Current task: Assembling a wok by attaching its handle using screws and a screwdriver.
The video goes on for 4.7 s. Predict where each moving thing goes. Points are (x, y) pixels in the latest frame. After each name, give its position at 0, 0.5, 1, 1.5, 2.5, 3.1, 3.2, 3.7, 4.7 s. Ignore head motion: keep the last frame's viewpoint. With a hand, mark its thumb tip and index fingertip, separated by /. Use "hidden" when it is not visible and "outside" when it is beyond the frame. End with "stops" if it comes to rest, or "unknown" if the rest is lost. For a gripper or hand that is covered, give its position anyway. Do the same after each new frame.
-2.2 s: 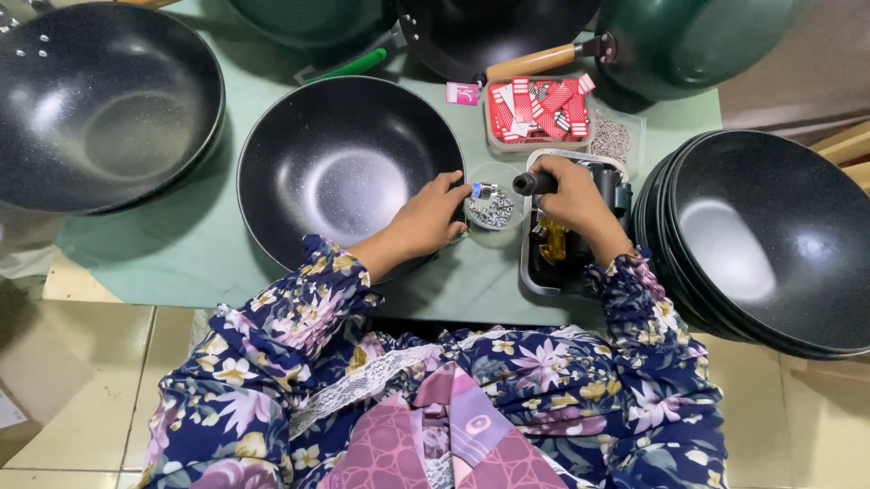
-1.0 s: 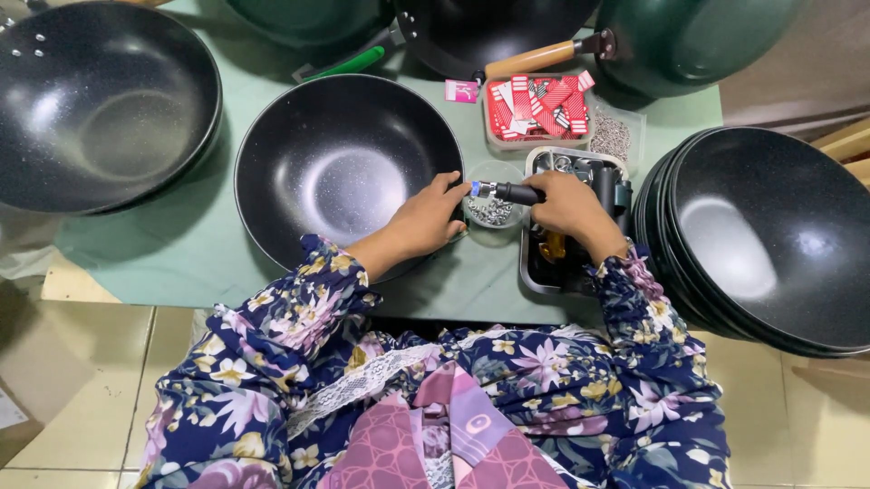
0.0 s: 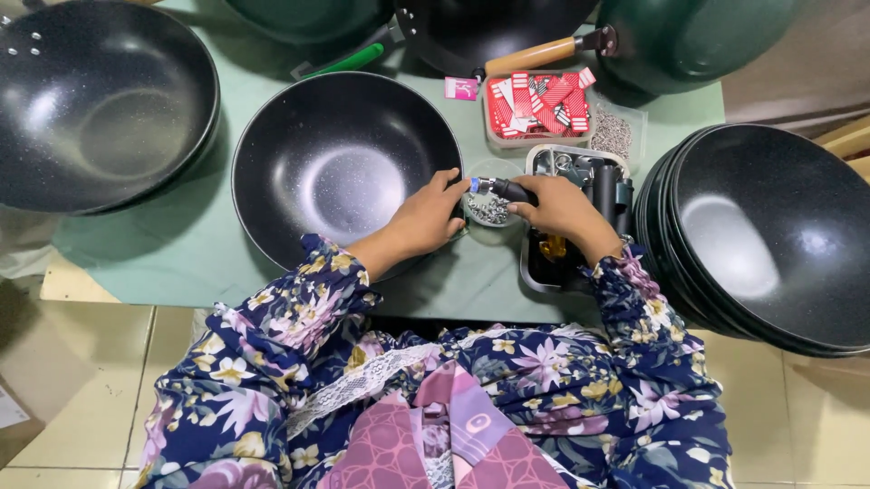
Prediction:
black cylindrical wok handle: (519, 193) (517, 198) (516, 188) (517, 188) (514, 189) (514, 189) (515, 188) (537, 169) (519, 186)
left hand: (461, 220)/(466, 181) (459, 222)/(465, 183) (459, 220)/(465, 182) (459, 221)/(465, 183) (460, 222)/(465, 183) (480, 204)/(488, 172) (484, 201)/(492, 174) (484, 198)/(485, 178) (481, 199)/(481, 179)
right hand: (510, 205)/(510, 182) (508, 208)/(509, 190) (512, 201)/(507, 178) (509, 200)/(504, 175) (512, 206)/(508, 178) (514, 204)/(508, 178) (516, 204)/(511, 180) (513, 184)/(521, 154) (516, 202)/(511, 178)

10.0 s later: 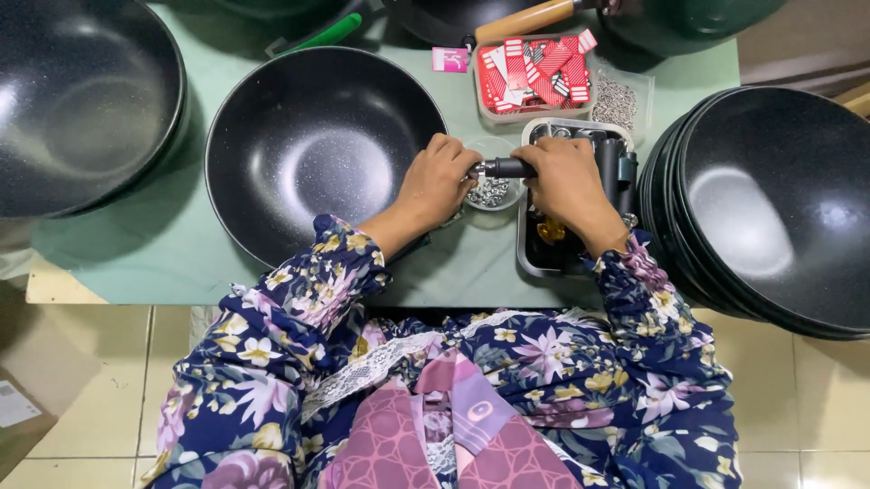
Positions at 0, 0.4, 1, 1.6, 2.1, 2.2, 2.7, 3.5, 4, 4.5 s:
right hand: (530, 183)/(518, 157) (521, 185)/(509, 158) (519, 188)/(507, 160) (527, 185)/(513, 158) (517, 185)/(505, 158) (511, 187)/(503, 157) (514, 186)/(507, 158) (512, 189)/(504, 161) (517, 188)/(506, 161) (522, 185)/(511, 160)

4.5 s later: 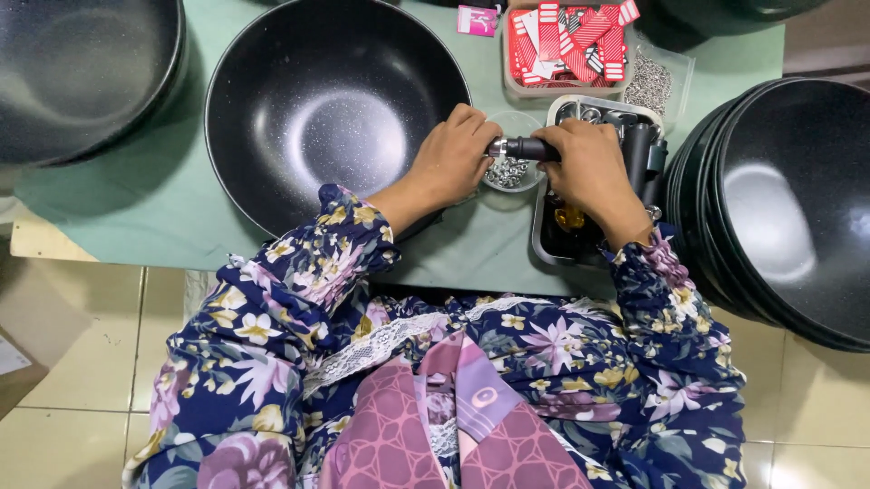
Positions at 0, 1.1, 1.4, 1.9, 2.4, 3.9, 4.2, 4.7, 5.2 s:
black cylindrical wok handle: (538, 149) (533, 150) (540, 149) (540, 149) (535, 150) (533, 150) (528, 150) (543, 153) (557, 149)
right hand: (544, 166)/(535, 138) (534, 168)/(529, 137) (543, 166)/(536, 136) (540, 168)/(535, 138) (536, 169)/(531, 139) (533, 170)/(526, 135) (527, 169)/(519, 138) (554, 175)/(545, 139) (603, 161)/(596, 138)

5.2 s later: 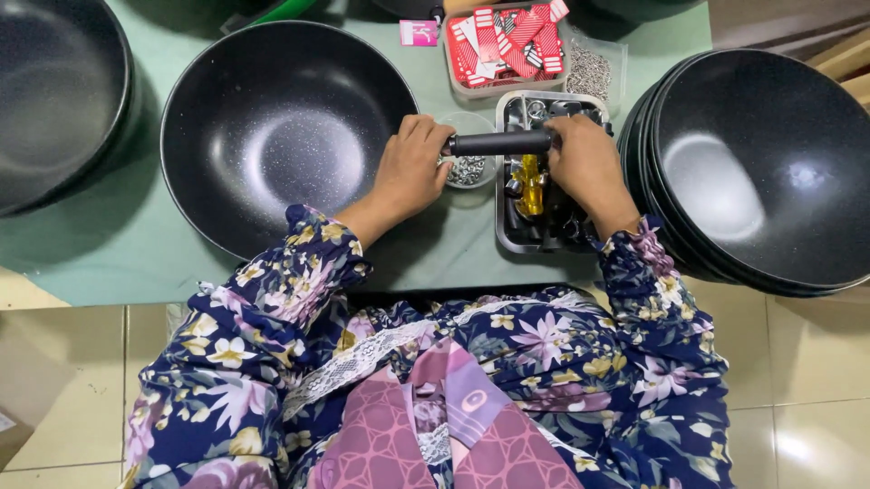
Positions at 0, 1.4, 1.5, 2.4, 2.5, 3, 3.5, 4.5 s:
dark green handle end cap: hidden hidden hidden hidden hidden (625, 55) (559, 86) (370, 191)
long metal eye bolt: hidden hidden hidden hidden hidden (627, 36) (532, 127) (375, 181)
left hand: (448, 166)/(451, 134) (522, 215)/(529, 186) (520, 216)/(526, 187) (511, 201)/(513, 169) (513, 202)/(517, 169) (513, 207)/(521, 180) (494, 198)/(487, 136) (373, 197)/(383, 179)
right hand: (555, 150)/(545, 129) (545, 147)/(529, 114) (538, 145)/(525, 111) (540, 134)/(532, 89) (545, 125)/(544, 78) (608, 68)/(637, 7) (534, 107)/(601, 21) (412, 153)/(398, 136)

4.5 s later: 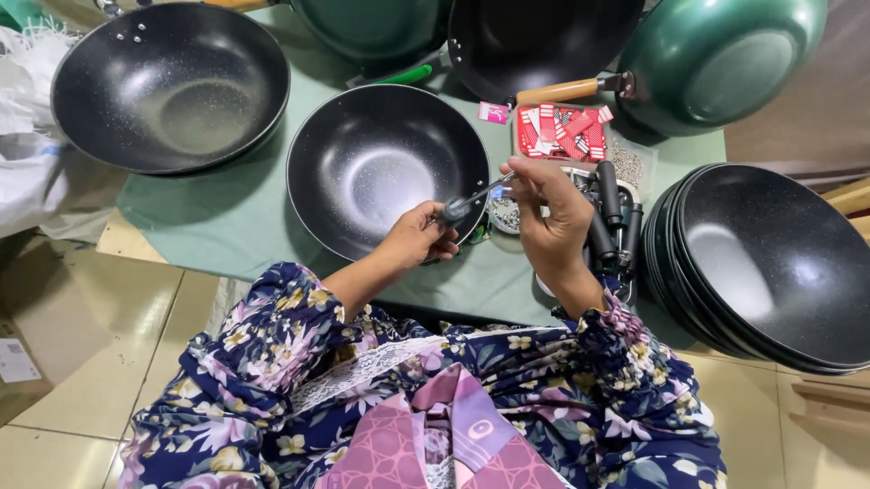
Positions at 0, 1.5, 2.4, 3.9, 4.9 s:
dark green handle end cap: (455, 212) (394, 172) (409, 192) (419, 184) (384, 154)
long metal eye bolt: (481, 193) (461, 170) (466, 172) (451, 176) (441, 183)
left hand: (444, 226)/(454, 213) (386, 164)/(395, 136) (405, 182)/(409, 153) (415, 182)/(413, 135) (370, 146)/(368, 130)
right hand: (513, 179)/(508, 163) (508, 193)/(502, 187) (531, 187)/(522, 178) (483, 212)/(476, 205) (487, 210)/(479, 204)

